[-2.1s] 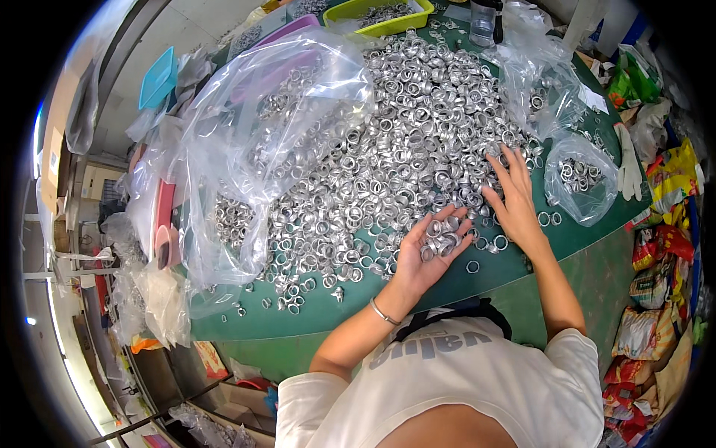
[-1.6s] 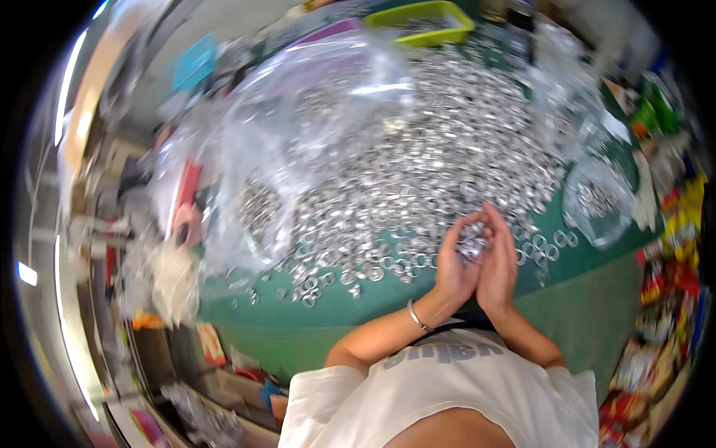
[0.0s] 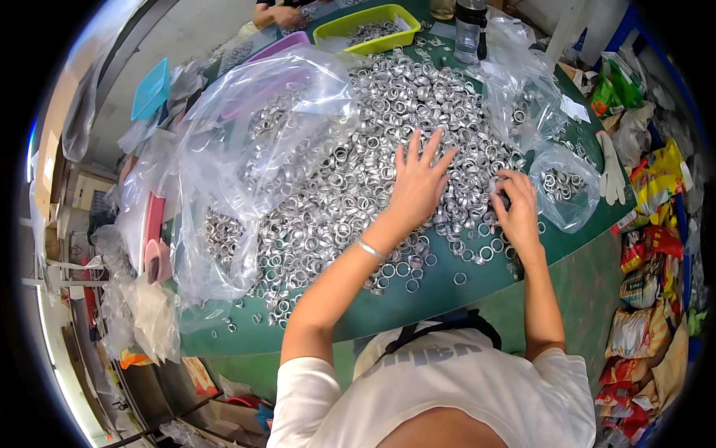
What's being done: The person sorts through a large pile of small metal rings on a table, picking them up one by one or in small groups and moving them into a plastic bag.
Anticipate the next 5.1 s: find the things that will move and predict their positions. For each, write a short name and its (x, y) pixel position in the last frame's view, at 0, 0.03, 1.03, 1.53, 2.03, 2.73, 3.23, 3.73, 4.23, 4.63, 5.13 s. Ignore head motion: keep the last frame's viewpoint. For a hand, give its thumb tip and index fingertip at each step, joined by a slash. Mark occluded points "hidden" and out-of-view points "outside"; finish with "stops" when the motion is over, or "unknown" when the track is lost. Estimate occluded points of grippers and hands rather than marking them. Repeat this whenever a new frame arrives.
small bunch of silver metal rings: hidden hidden hidden (425, 222) (424, 246) (435, 269) (434, 285) (425, 290) (419, 293) (419, 297) (414, 294)
left hand: (441, 178)/(450, 153) (442, 176)/(454, 152) (439, 189)/(436, 174) (418, 212)/(431, 206) (428, 227)/(439, 226) (440, 247)/(454, 242) (441, 259)/(445, 261) (435, 269)/(445, 258) (427, 269)/(439, 263) (430, 275)/(438, 266) (427, 270)/(435, 263)
right hand: (496, 195)/(501, 189) (498, 194)/(503, 187) (482, 183)/(479, 168) (469, 208)/(471, 200) (450, 179)/(458, 179) (434, 212)/(429, 187) (418, 225)/(412, 205) (419, 235)/(413, 214) (441, 248)/(438, 242) (471, 220)/(472, 214) (463, 229)/(462, 215)

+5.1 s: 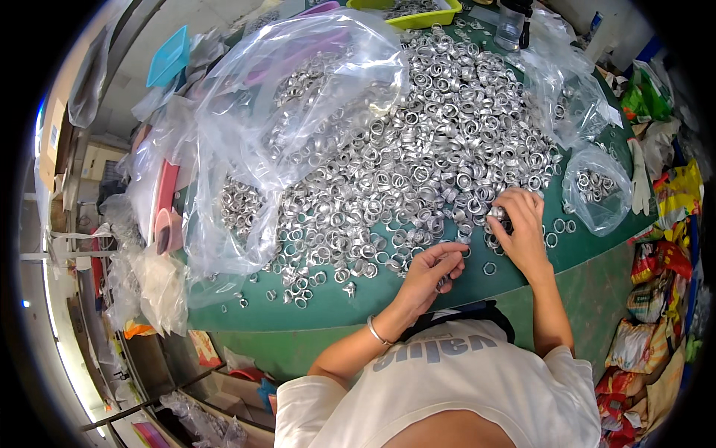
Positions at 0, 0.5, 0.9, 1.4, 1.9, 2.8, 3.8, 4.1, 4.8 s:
left hand: (458, 257)/(466, 250) (453, 222)/(455, 211) (446, 212)/(454, 202) (454, 199)/(454, 195) (445, 210)/(444, 206) (451, 217)/(453, 200) (445, 213)/(443, 202) (449, 216)/(447, 203) (445, 212)/(451, 208)
right hand: (496, 218)/(498, 204) (480, 195)/(484, 191) (525, 180)/(516, 184) (493, 214)/(500, 198) (496, 201)/(494, 208) (522, 188)/(518, 201) (508, 203)/(509, 199) (488, 204)/(497, 205) (498, 200)/(490, 202)

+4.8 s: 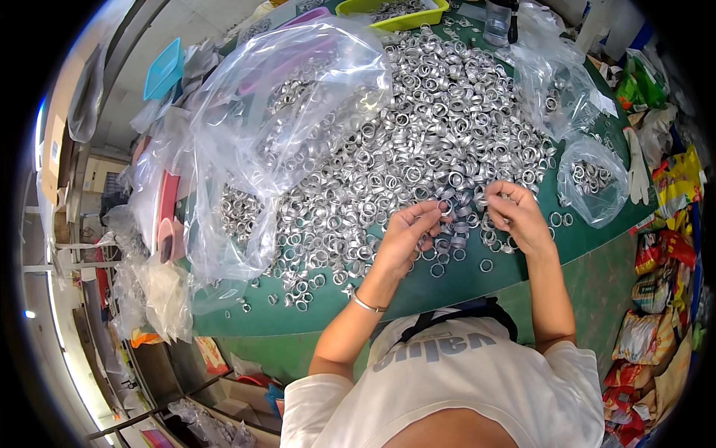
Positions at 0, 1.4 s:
left hand: (438, 211)/(445, 207) (428, 237)/(427, 217)
right hand: (490, 197)/(483, 199) (495, 183)/(482, 184)

